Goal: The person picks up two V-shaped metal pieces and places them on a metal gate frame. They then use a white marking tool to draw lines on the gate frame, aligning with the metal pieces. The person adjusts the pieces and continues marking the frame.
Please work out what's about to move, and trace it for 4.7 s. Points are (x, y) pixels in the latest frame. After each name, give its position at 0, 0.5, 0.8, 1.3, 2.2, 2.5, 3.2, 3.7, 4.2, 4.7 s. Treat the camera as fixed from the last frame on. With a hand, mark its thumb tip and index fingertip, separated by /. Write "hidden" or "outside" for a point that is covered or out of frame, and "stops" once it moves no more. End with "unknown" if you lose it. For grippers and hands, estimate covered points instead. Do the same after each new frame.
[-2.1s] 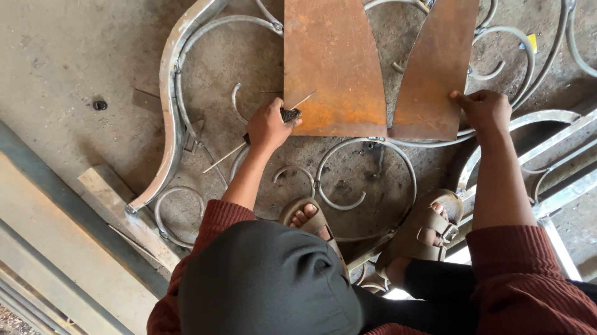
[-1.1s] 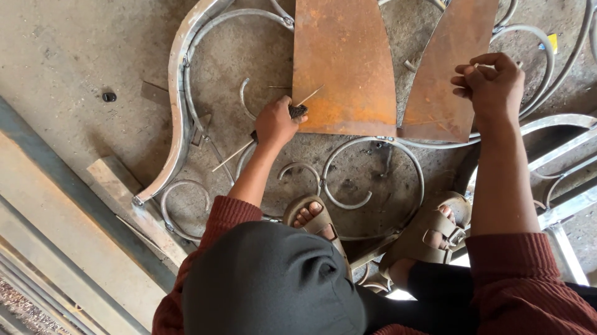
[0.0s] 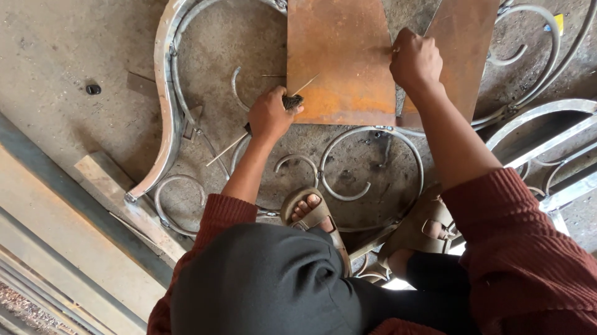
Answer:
rusty V-shaped metal sheet: (339, 54) (341, 53) (346, 33) (338, 51) (336, 55) (337, 57) (335, 56) (335, 56) (329, 7) (329, 7)
white chalk stick: (395, 51) (391, 46) (390, 45) (388, 44) (384, 51) (395, 44) (389, 64) hidden hidden hidden
welding rod with black cloth wrap: (267, 116) (267, 121) (269, 105) (259, 118) (257, 124) (259, 123) (262, 124) (260, 124) (225, 159) (223, 158)
left hand: (304, 110)/(286, 92) (304, 126)/(285, 73) (305, 103)/(286, 56) (286, 111)/(280, 84) (281, 120)/(279, 96) (295, 119)/(280, 99) (295, 114)/(281, 102) (292, 111)/(276, 92) (248, 131)/(235, 137) (252, 132)/(236, 137)
right hand: (395, 55)/(398, 50) (387, 47)/(397, 43) (393, 25)/(402, 25) (383, 48)/(393, 42) (378, 57)/(389, 50) (390, 46)/(395, 42) (390, 65)/(385, 59) (382, 71)/(380, 66) (241, 48)/(237, 48) (253, 49)/(250, 48)

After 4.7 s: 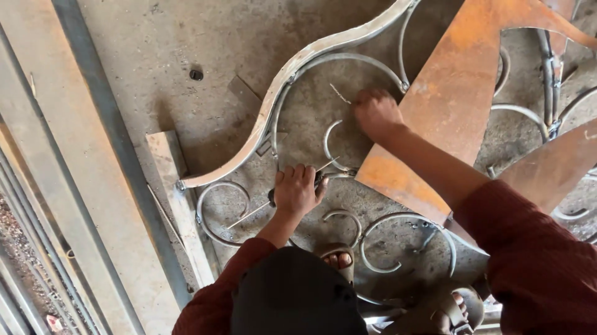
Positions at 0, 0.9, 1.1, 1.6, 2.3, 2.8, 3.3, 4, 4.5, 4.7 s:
white chalk stick: hidden hidden hidden hidden hidden hidden hidden (396, 111) (586, 154) (586, 174)
left hand: (325, 179)/(307, 177) (325, 180)/(309, 175) (324, 183)/(308, 177) (324, 182)/(308, 177) (323, 183)/(308, 178) (324, 183)/(310, 177) (323, 178)/(308, 174) (323, 180)/(307, 178) (312, 174)/(303, 174) (313, 174)/(306, 160)
right hand: (358, 109)/(355, 106) (316, 93)/(303, 88) (356, 102)/(351, 99) (326, 98)/(315, 96) (350, 100)/(342, 97) (342, 98)/(337, 95) (332, 91)/(326, 89) (403, 116)/(397, 100) (596, 158)/outside outside

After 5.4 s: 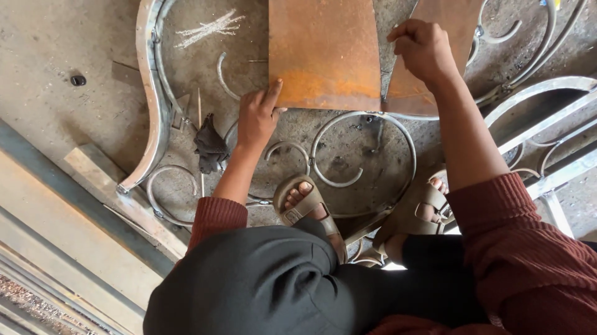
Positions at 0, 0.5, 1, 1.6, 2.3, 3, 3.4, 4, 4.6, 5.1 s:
white chalk stick: hidden hidden (382, 63) (379, 62) (380, 63) hidden hidden hidden (299, 105) (280, 99)
left hand: (281, 108)/(279, 79) (267, 108)/(249, 66) (284, 112)/(267, 75) (279, 106)/(267, 71) (276, 105)/(266, 73) (281, 111)/(262, 72) (265, 106)/(266, 76) (272, 106)/(265, 75) (292, 112)/(294, 101) (273, 97)/(276, 92)
right hand: (401, 43)/(394, 38) (372, 75)/(384, 32) (367, 76)/(381, 54) (370, 73)/(376, 55) (366, 75)/(378, 57) (373, 54)/(380, 38) (347, 119)/(349, 48) (353, 87)/(365, 42) (314, 99)/(306, 83) (302, 105)/(301, 83)

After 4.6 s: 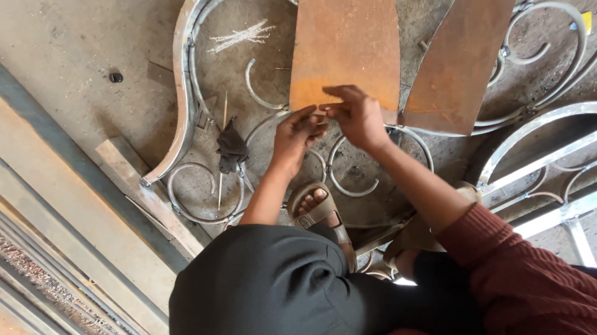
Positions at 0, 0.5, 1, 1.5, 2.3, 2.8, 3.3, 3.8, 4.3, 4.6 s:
rusty V-shaped metal sheet: (346, 48) (346, 48) (343, 37) stops
white chalk stick: (320, 114) (302, 107) (282, 43) (293, 23) (296, 20) (297, 19) hidden hidden hidden hidden
left hand: (313, 119)/(315, 109) (295, 104)/(298, 99) (287, 45)/(286, 37) (293, 27)/(300, 20) (298, 24)/(300, 15) (296, 21)/(298, 15) (298, 20)/(298, 13) (299, 25)/(301, 18) (299, 37)/(305, 26) (302, 40)/(307, 33)
right hand: (335, 108)/(329, 92) (322, 113)/(324, 93) (324, 94)/(315, 46) stops

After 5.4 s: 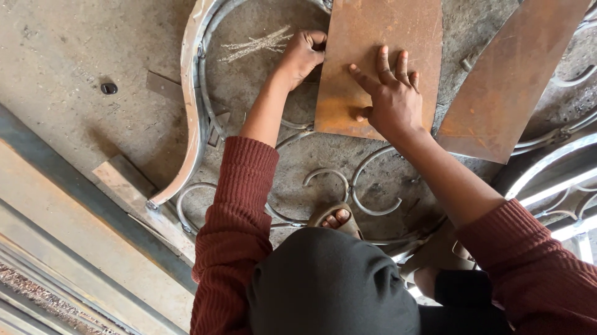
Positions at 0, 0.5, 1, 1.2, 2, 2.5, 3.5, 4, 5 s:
left hand: (330, 56)/(338, 49) (328, 58)/(337, 46) (329, 59)/(341, 49) (328, 60)/(340, 51) (328, 68)/(338, 63) (326, 74)/(336, 66) (322, 78)/(330, 63) (325, 82)/(330, 71) (317, 62)/(330, 60)

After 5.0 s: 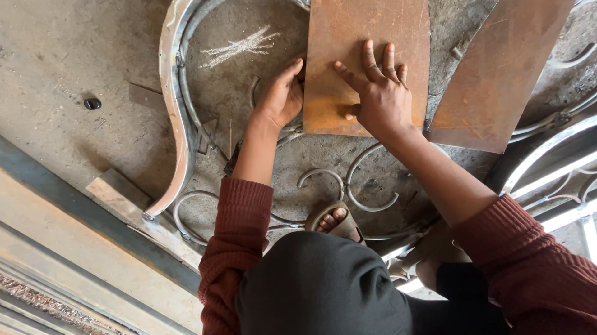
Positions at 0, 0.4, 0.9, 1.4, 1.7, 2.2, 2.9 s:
left hand: (299, 61)/(313, 57) (302, 74)/(301, 63) (301, 71)/(304, 58) (308, 69)/(307, 56) (294, 71)/(296, 68) (304, 66)/(308, 58) (297, 50)/(314, 57)

